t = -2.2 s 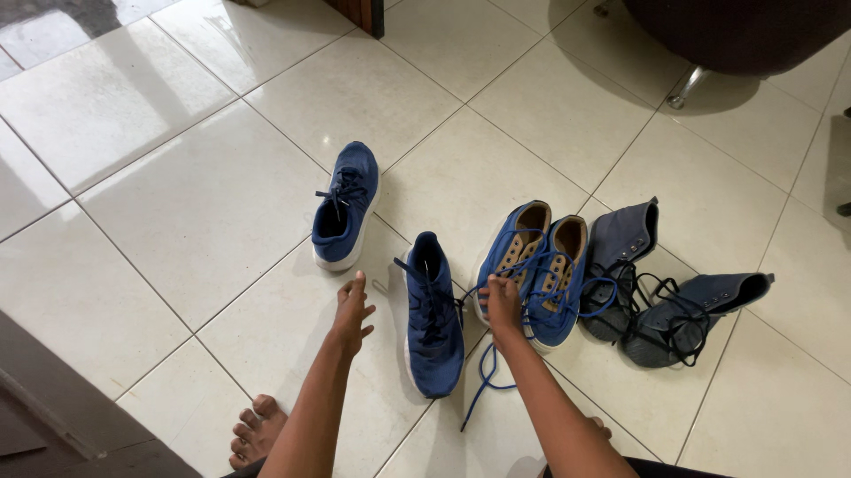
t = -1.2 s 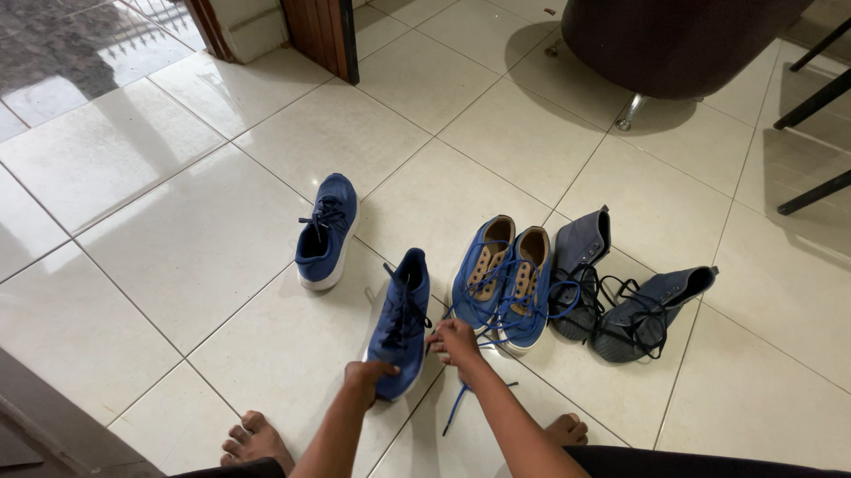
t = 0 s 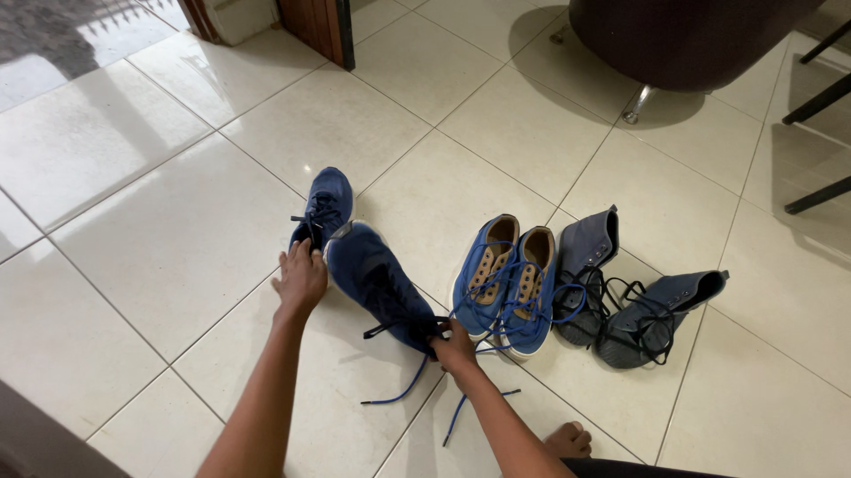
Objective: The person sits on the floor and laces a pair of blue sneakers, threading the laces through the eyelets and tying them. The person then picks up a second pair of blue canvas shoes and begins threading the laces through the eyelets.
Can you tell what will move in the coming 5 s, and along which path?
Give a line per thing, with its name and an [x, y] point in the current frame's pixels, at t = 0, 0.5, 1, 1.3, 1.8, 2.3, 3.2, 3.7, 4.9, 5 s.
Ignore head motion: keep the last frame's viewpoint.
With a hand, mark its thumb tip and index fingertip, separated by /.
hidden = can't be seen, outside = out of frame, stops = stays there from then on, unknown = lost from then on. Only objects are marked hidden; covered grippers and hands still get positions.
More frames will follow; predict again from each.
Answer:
blue running sneaker: [382, 288] [404, 270] [385, 294] [347, 261] [346, 265] [350, 259] [297, 215] [307, 227] stops
blue running sneaker: [323, 215] [327, 235] [381, 151] [402, 250] [405, 260] [398, 247] [344, 212] [358, 220] stops
blue canvas shoe with tan trim: [485, 274] [485, 274] [485, 274] [485, 274] [485, 274] [485, 274] [485, 274] [485, 274] [472, 282] [459, 285]
blue canvas shoe with tan trim: [528, 291] [528, 291] [528, 291] [528, 291] [528, 291] [528, 291] [528, 291] [528, 291] [536, 275] [538, 276]
blue shoelace: [412, 380] [412, 380] [412, 380] [412, 380] [412, 380] [412, 380] [412, 380] [412, 380] [474, 309] [465, 309]
left hand: [318, 253]/[306, 239] [315, 303]/[318, 285] [385, 230]/[381, 212] [418, 284]/[416, 268] [408, 325]/[408, 307] [402, 304]/[392, 298] [329, 266]/[325, 254] [400, 278]/[385, 250] [444, 314]/[439, 325] [429, 317]/[425, 327]
right hand: [431, 339]/[441, 330] [415, 321]/[422, 335] [385, 316]/[397, 318] [392, 315]/[386, 317] [427, 316]/[431, 306] [406, 299]/[419, 288] [339, 269]/[356, 256] [453, 293]/[452, 286] [505, 317]/[526, 306] [510, 318]/[523, 309]

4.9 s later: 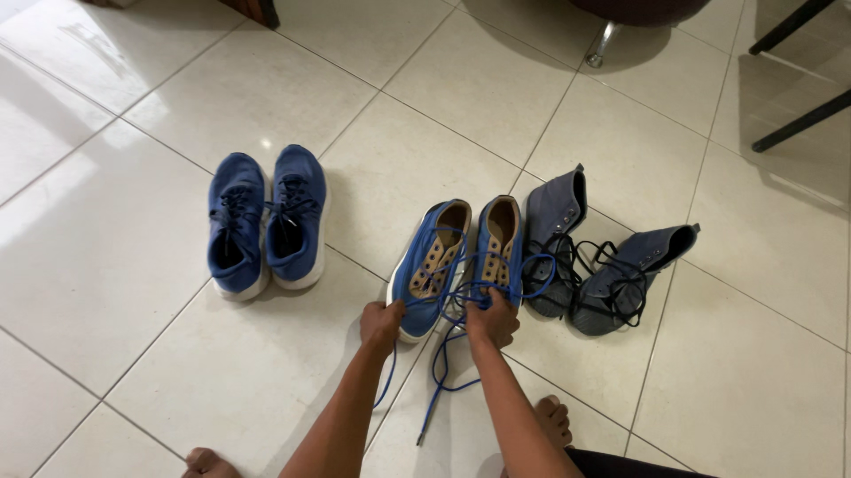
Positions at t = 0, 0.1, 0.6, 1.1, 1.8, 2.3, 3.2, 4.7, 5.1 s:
blue canvas shoe with tan trim: [429, 270] [416, 274] [369, 281] stops
blue canvas shoe with tan trim: [496, 259] [497, 262] [493, 290] [482, 386] stops
blue shoelace: [432, 301] [422, 301] [407, 302] [365, 276] [389, 293] [362, 321] [384, 350] [374, 277] [389, 250]
left hand: [402, 307]/[398, 319] [386, 313]/[383, 322] [349, 336]/[335, 336] [338, 208]/[341, 201] [325, 205]/[345, 197] [362, 224]/[382, 219] [377, 271]/[384, 270] [272, 260]/[288, 242] [282, 249]/[288, 245]
right hand: [468, 304]/[490, 290] [473, 304]/[487, 293] [487, 295]/[511, 285] [444, 317]/[452, 297] [462, 205]/[460, 214] [371, 251]/[382, 209] [437, 225]/[435, 196] [472, 225]/[461, 216] [467, 233]/[461, 219]

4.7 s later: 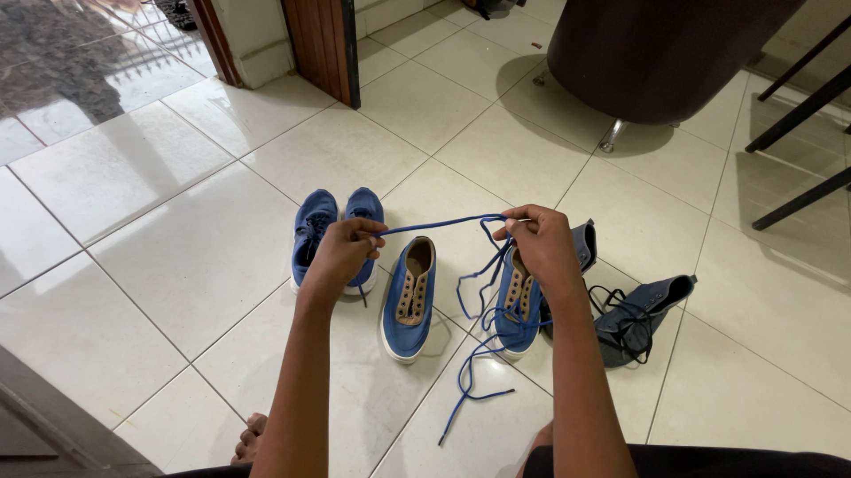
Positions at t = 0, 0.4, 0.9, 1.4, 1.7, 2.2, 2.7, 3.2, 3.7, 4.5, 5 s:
blue shoelace: [459, 222] [465, 212] [447, 216] [467, 216] [466, 224] [453, 244] [432, 296] [458, 286] [462, 291] [459, 293] [461, 301]
left hand: [374, 239]/[383, 230] [381, 232]/[382, 233] [407, 230]/[409, 226] [399, 228]/[404, 225] [409, 245]/[414, 238] [381, 259]/[390, 253] [409, 294]/[411, 289] [409, 296]/[410, 302] [404, 310]/[386, 289] [402, 301]/[392, 297] [393, 309]/[390, 300]
right hand: [509, 221]/[501, 217] [504, 230]/[500, 224] [453, 250]/[452, 240] [479, 247]/[475, 242] [463, 258]/[461, 261] [464, 269]/[465, 273] [422, 299]/[423, 278] [425, 299]/[427, 302] [421, 303]/[423, 304] [411, 300]/[409, 299] [409, 303]/[412, 305]

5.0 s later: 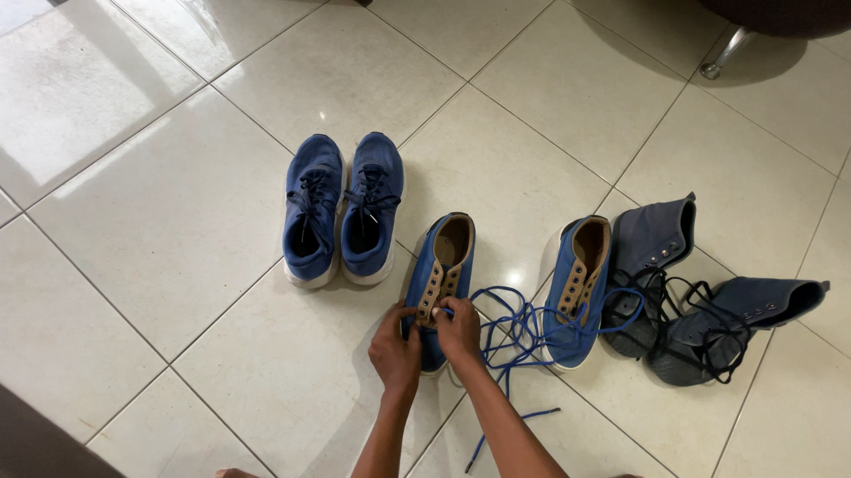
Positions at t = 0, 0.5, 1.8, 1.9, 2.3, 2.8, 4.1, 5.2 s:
blue canvas shoe with tan trim: [439, 288] [441, 289] [441, 287] [444, 290] [450, 296] stops

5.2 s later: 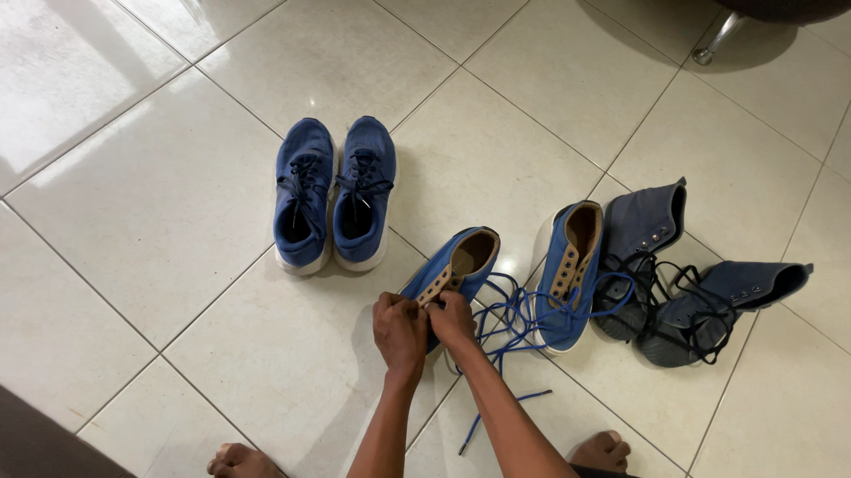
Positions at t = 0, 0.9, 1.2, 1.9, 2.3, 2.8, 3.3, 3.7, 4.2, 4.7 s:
blue canvas shoe with tan trim: [447, 284] [459, 301] [458, 300] [453, 298] [457, 299] [457, 301] [460, 303] [459, 302] [455, 306] [447, 330]
blue shoelace: [499, 307] [512, 321] [509, 319] [504, 318] [507, 320] [506, 323] [508, 323] [510, 323] [489, 319] [404, 305]
left hand: [421, 310]/[418, 307] [408, 308]/[412, 306] [405, 310]/[412, 305] [407, 311]/[411, 304] [418, 318]/[414, 304] [417, 315]/[415, 308] [414, 317]/[416, 308] [415, 317]/[415, 310] [388, 275]/[387, 274] [293, 186]/[308, 192]
right hand: [427, 303]/[428, 306] [427, 315]/[431, 318] [425, 315]/[433, 320] [429, 319]/[431, 313] [434, 312]/[432, 316] [428, 309]/[420, 312] [425, 315]/[426, 316] [430, 318]/[431, 320] [426, 321]/[432, 318] [454, 328]/[455, 332]

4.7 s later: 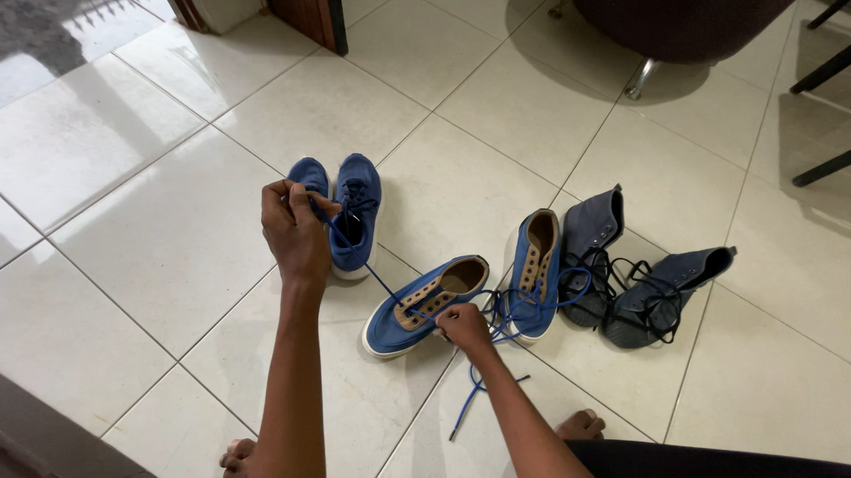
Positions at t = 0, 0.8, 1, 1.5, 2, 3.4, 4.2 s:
blue shoelace: [388, 289] [433, 342] [452, 361] [477, 295] [492, 302] [471, 176] [451, 314]
left hand: [294, 184]/[305, 189] [188, 112]/[220, 123] [166, 99]/[217, 108] [476, 218]/[469, 172] [488, 240]/[481, 226] [274, 187]/[295, 199] [467, 248]/[466, 232]
right hand: [437, 319]/[438, 323] [536, 203]/[521, 198] [593, 179]/[571, 169] [562, 210]/[541, 181] [527, 228]/[509, 213] [692, 177]/[670, 159] [493, 234]/[472, 232]

